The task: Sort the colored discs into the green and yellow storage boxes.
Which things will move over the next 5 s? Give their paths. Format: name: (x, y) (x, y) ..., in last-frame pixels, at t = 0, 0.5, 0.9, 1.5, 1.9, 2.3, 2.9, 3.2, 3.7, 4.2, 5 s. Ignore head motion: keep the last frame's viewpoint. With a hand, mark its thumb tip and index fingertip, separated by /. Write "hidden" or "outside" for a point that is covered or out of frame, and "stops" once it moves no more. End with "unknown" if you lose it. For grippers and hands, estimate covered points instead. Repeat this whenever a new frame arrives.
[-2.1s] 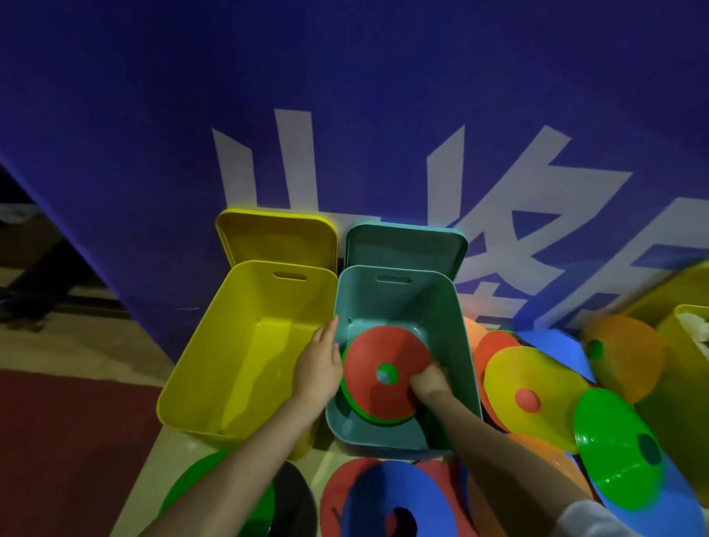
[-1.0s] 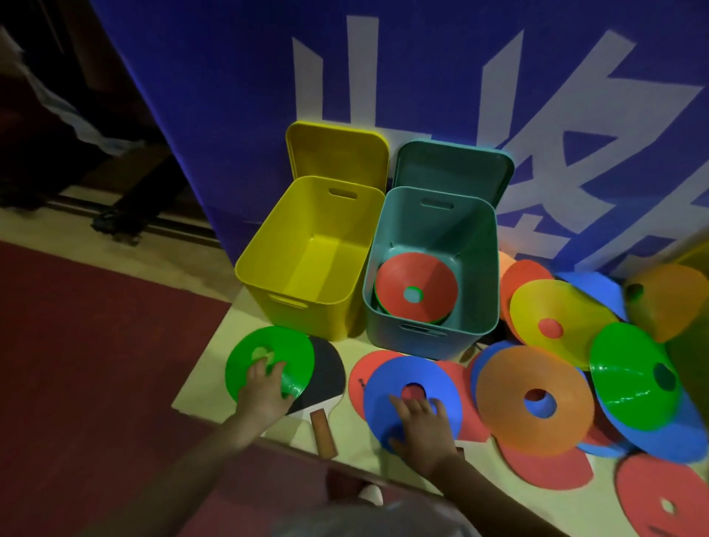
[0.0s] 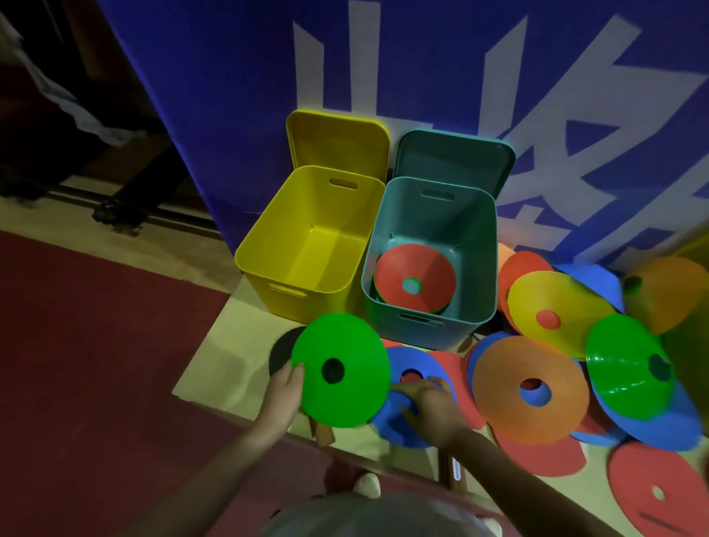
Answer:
green disc cone: (339, 370) (374, 386) (394, 393) (440, 328) (437, 259) (426, 275) (416, 283) (416, 283) hidden hidden hidden
blue disc cone: (412, 396) (454, 395) (474, 412) (517, 384) (550, 382) (572, 363) (560, 309) (476, 245) (411, 281) (424, 283) (424, 283)
orange disc cone: (530, 389) (530, 389) (530, 389) (530, 389) (530, 389) (530, 389) (530, 389) (530, 389) (530, 389) (530, 389) (508, 391)
left hand: (301, 366)/(315, 358) (337, 380)/(334, 345) (354, 377)/(360, 343) (387, 306)/(397, 278) (393, 258)/(386, 228) (398, 274)/(397, 255) (407, 243)/(410, 218) (380, 235)/(376, 213) (374, 228)/(372, 208) (421, 240)/(429, 224) (539, 379)/(510, 336)
right hand: (405, 409)/(391, 384) (471, 384)/(474, 358) (509, 410)/(510, 386) (572, 397)/(594, 372) (604, 424)/(631, 405) (626, 405)/(652, 384) (603, 340)/(620, 319) (520, 259)/(534, 234) (436, 281)/(444, 270) (530, 286)/(526, 265) (603, 380)/(640, 354)

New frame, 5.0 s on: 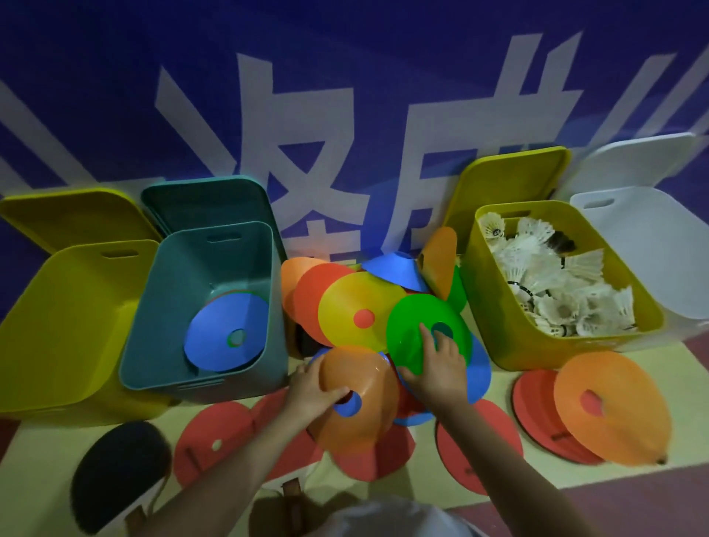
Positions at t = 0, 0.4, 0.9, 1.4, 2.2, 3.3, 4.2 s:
orange disc cone: (352, 399) (353, 398) (366, 287) (366, 325) (365, 313) (287, 280) (233, 325)
green disc cone: (428, 333) (427, 330) (455, 306) (460, 347) (436, 357) (433, 347) (324, 310)
left hand: (349, 387)/(324, 352) (348, 360)/(346, 350) (367, 313)/(379, 302) (348, 339)/(349, 323) (332, 331)/(327, 305) (233, 285)/(235, 254) (208, 322)/(208, 306)
right hand: (398, 366)/(424, 328) (387, 366)/(417, 327) (445, 332)/(467, 303) (488, 357)/(496, 334) (475, 369)/(493, 335) (471, 383)/(492, 355) (354, 339)/(367, 314)

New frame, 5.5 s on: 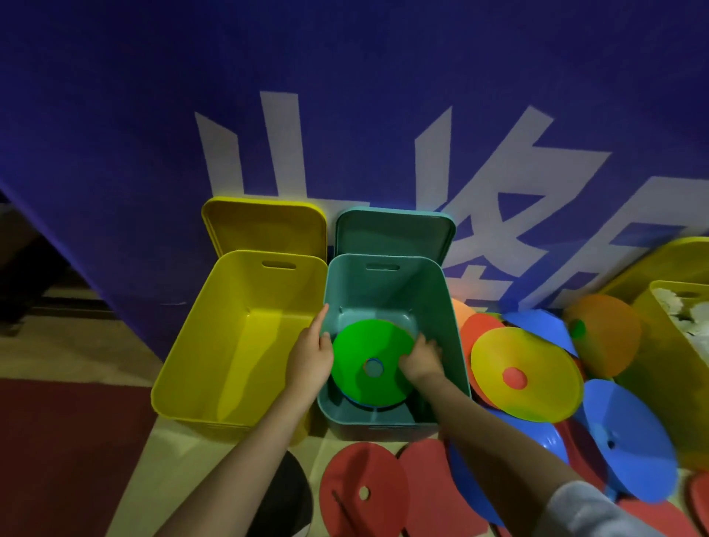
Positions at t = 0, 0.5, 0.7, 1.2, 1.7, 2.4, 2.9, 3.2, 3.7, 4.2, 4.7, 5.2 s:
yellow disc cone: (526, 374) (526, 374) (526, 374) (520, 373) (544, 375) (548, 363) (402, 306) (387, 333) (390, 352) (359, 373) hidden hidden
blue disc cone: (628, 440) (628, 440) (628, 440) (602, 436) (602, 429) (676, 441) (532, 375) (486, 353) (495, 369) (398, 341) (371, 365) (386, 369)
left hand: (326, 331)/(326, 303) (444, 337)/(462, 323) (521, 391)/(529, 389) (492, 387)/(474, 370) (508, 370)/(490, 339) (488, 344)/(491, 312) (342, 304)/(341, 271) (351, 330)/(350, 298) (368, 353)/(362, 326) (327, 330)/(317, 304) (323, 328)/(317, 301) (376, 340)/(382, 317)
right hand: (408, 357)/(422, 339) (574, 393)/(570, 376) (671, 463)/(667, 449) (665, 473)/(673, 461) (662, 453)/(674, 433) outside (592, 405)/(610, 375) (543, 371)/(558, 343) (548, 388)/(561, 359) (441, 335)/(438, 295) (400, 362)/(406, 345) (453, 343)/(444, 329)

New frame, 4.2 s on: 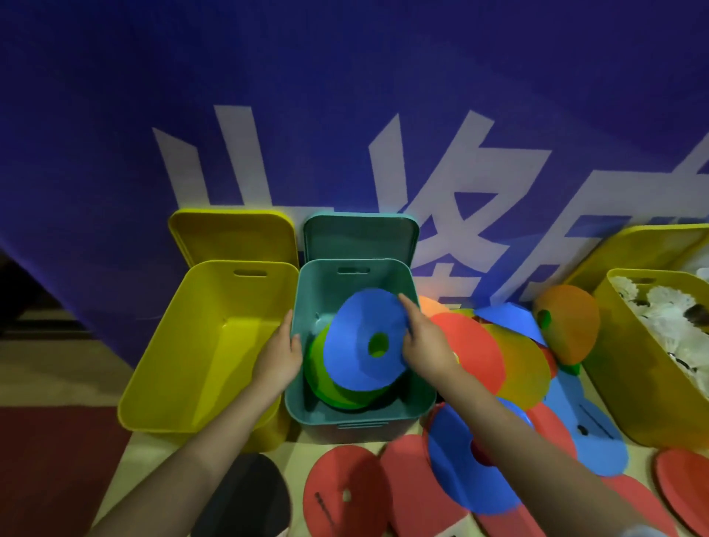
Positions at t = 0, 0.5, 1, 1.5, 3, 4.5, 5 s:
blue disc cone: (367, 340) (347, 367) (355, 381) stops
red disc cone: (470, 351) (470, 351) (470, 351) (470, 351) (474, 377) (463, 299) (361, 335)
blue disc cone: (476, 456) (476, 456) (476, 456) (476, 456) (563, 378) (557, 355) (449, 319)
left hand: (298, 334)/(289, 309) (294, 333)/(287, 306) (343, 339)/(350, 318) (478, 396)/(470, 367) (438, 399)/(420, 367) (403, 306)/(399, 270) (315, 335)/(307, 305)
right hand: (408, 331)/(403, 293) (375, 362)/(381, 345) (417, 338)/(409, 325) (570, 436)/(567, 426) (574, 401)/(558, 404) (618, 379)/(616, 358) (496, 356)/(501, 331)

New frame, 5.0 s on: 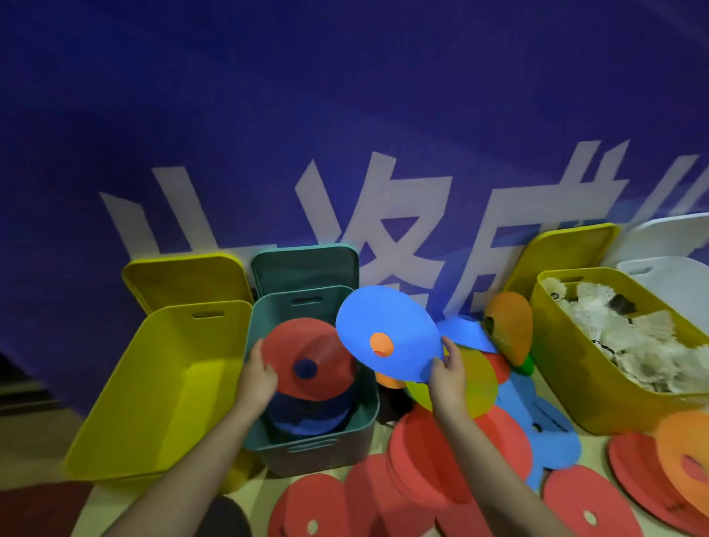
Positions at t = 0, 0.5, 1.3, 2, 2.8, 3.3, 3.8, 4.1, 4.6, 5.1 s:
red disc cone: (309, 359) (316, 386) (309, 418) hidden hidden hidden hidden hidden hidden hidden
blue disc cone: (390, 333) (417, 353) (300, 372) (305, 404) stops
yellow disc cone: (465, 384) (465, 384) (465, 384) (465, 384) (452, 378) (450, 377) (436, 363) (442, 357) (351, 335) (304, 361)
blue disc cone: (468, 333) (468, 333) (468, 333) (468, 333) (468, 333) (450, 331) (462, 297) (470, 314) (449, 345) (420, 356)
left hand: (267, 365)/(260, 337) (284, 389)/(280, 359) (247, 368)/(236, 344) (252, 372)/(250, 353) (420, 392)/(408, 372) (412, 377)/(408, 360) (394, 359)/(390, 344) (391, 350)/(391, 331) (299, 335)/(300, 313) (255, 358)/(254, 333)
right hand: (434, 362)/(438, 339) (461, 386)/(468, 362) (329, 350)/(327, 335) (322, 369)/(318, 354) (547, 398)/(539, 389) (453, 346)/(455, 314) (471, 291)/(468, 283) (507, 311)/(498, 311) (494, 346)/(492, 332) (468, 357)/(463, 336)

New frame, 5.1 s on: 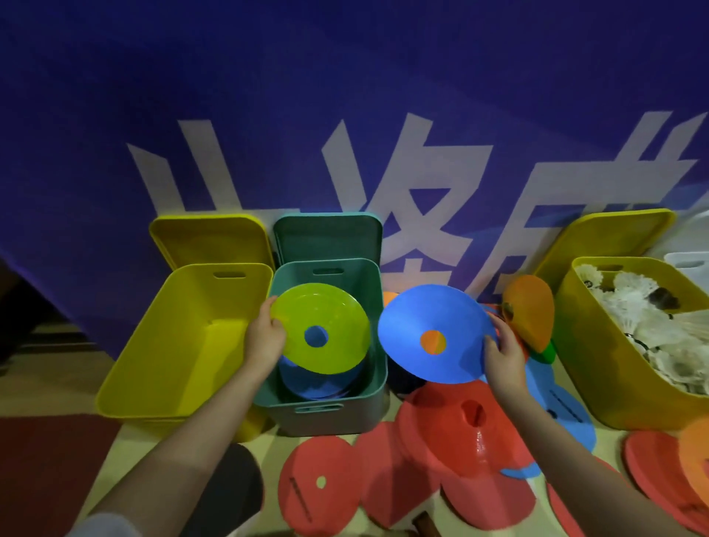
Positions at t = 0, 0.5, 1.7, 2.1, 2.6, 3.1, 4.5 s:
yellow disc cone: (320, 328) (333, 354) hidden hidden hidden hidden hidden
blue disc cone: (438, 333) (426, 346) (319, 361) stops
orange disc cone: (528, 312) (528, 312) (528, 312) (528, 312) (528, 312) (524, 311) (526, 384)
yellow disc cone: hidden hidden (443, 324) (443, 324) (443, 324) (443, 324) (453, 356)
left hand: (273, 321)/(274, 297) (305, 337)/(304, 317) (263, 325)/(259, 301) (269, 325)/(263, 305) (432, 326)/(441, 314) (466, 330)/(450, 320) (473, 384)/(471, 378)
right hand: (488, 339)/(485, 317) (476, 356)/(476, 335) (340, 356)/(348, 328) (332, 340)/(331, 321) (510, 371)/(503, 358) (551, 329)/(569, 318) (555, 410)/(535, 402)

